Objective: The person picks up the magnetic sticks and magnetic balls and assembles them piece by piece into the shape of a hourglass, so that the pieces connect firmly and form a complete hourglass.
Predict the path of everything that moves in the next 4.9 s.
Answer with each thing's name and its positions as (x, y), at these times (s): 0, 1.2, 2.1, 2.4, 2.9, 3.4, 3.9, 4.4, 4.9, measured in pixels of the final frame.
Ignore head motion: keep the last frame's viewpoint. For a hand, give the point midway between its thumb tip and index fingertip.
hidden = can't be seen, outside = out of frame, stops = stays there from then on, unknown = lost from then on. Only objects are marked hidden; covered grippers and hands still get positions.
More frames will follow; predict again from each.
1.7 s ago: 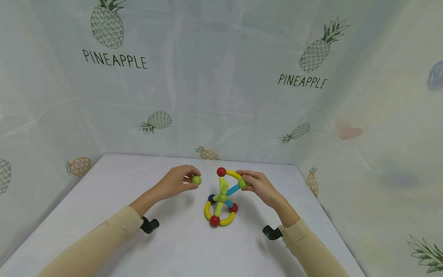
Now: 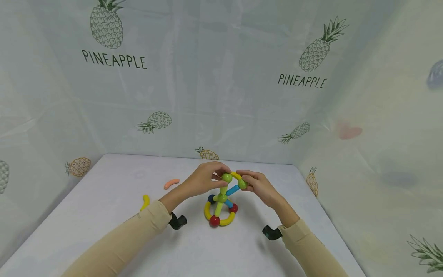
pink curved magnetic stick: (172, 182) hidden (174, 181) (174, 182) (182, 172) (204, 163) (219, 158) (226, 160) (223, 160)
left hand: (230, 181) (190, 174) (174, 184) (175, 184) (186, 173) (209, 163) (224, 157) (229, 161) (227, 160)

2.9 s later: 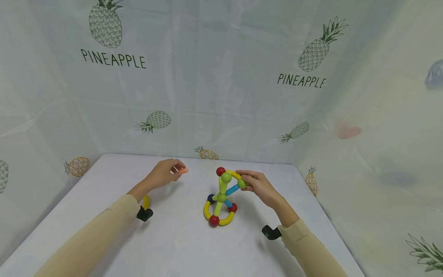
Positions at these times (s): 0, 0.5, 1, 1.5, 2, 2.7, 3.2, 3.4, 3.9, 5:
green magnetic ball: (226, 178) (226, 178) (226, 178) (226, 178) (224, 177) (211, 181) (206, 184) (205, 184) (204, 185) (201, 179)
pink curved magnetic stick: (181, 172) (204, 163) (219, 158) (225, 160) (222, 160) (212, 163) (209, 168) stops
left hand: (185, 173) (209, 162) (224, 157) (229, 160) (227, 159) (216, 164) (215, 169) (215, 171) (212, 173) (214, 169)

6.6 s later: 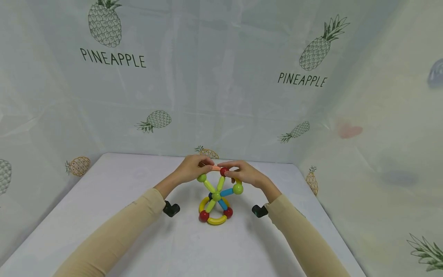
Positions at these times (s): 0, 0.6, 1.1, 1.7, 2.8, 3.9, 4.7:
green magnetic ball: (202, 178) (214, 179) (218, 181) (218, 181) (213, 178) (208, 168) (209, 168)

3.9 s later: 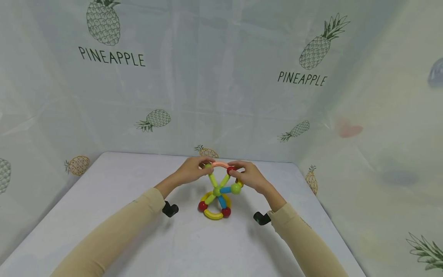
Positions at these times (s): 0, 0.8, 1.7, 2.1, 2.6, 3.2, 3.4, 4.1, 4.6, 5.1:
yellow curved magnetic stick: (145, 198) (145, 198) (145, 198) (145, 198) (145, 198) (146, 203) (145, 204) (147, 205) (156, 192) (184, 177)
left hand: (215, 167) (215, 168) (216, 168) (211, 168) (174, 176) (147, 205) (146, 207) (147, 207) (158, 193) (189, 175)

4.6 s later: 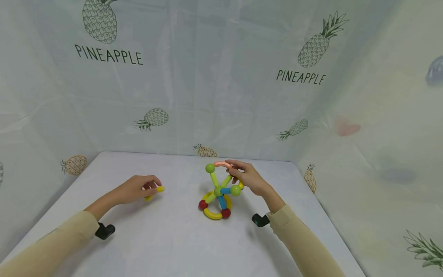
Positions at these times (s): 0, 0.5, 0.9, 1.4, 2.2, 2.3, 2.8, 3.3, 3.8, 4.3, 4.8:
yellow curved magnetic stick: (154, 192) (183, 176) (196, 174) (200, 176) (204, 178) (204, 178) (205, 179) (206, 179) (208, 180) stops
left hand: (157, 193) (188, 175) (201, 172) (205, 170) (207, 173) stops
right hand: (227, 167) (226, 167) (226, 167) (226, 167) (227, 168) (227, 169) (232, 177) (232, 179) (229, 177) (227, 177) (224, 176)

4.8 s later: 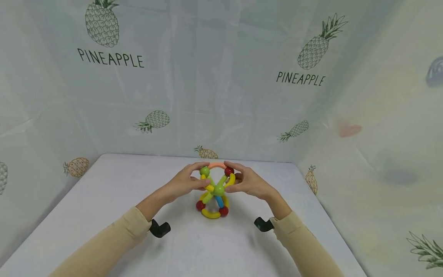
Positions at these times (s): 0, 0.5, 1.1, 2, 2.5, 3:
right hand: (225, 177) (231, 173) (230, 171) stops

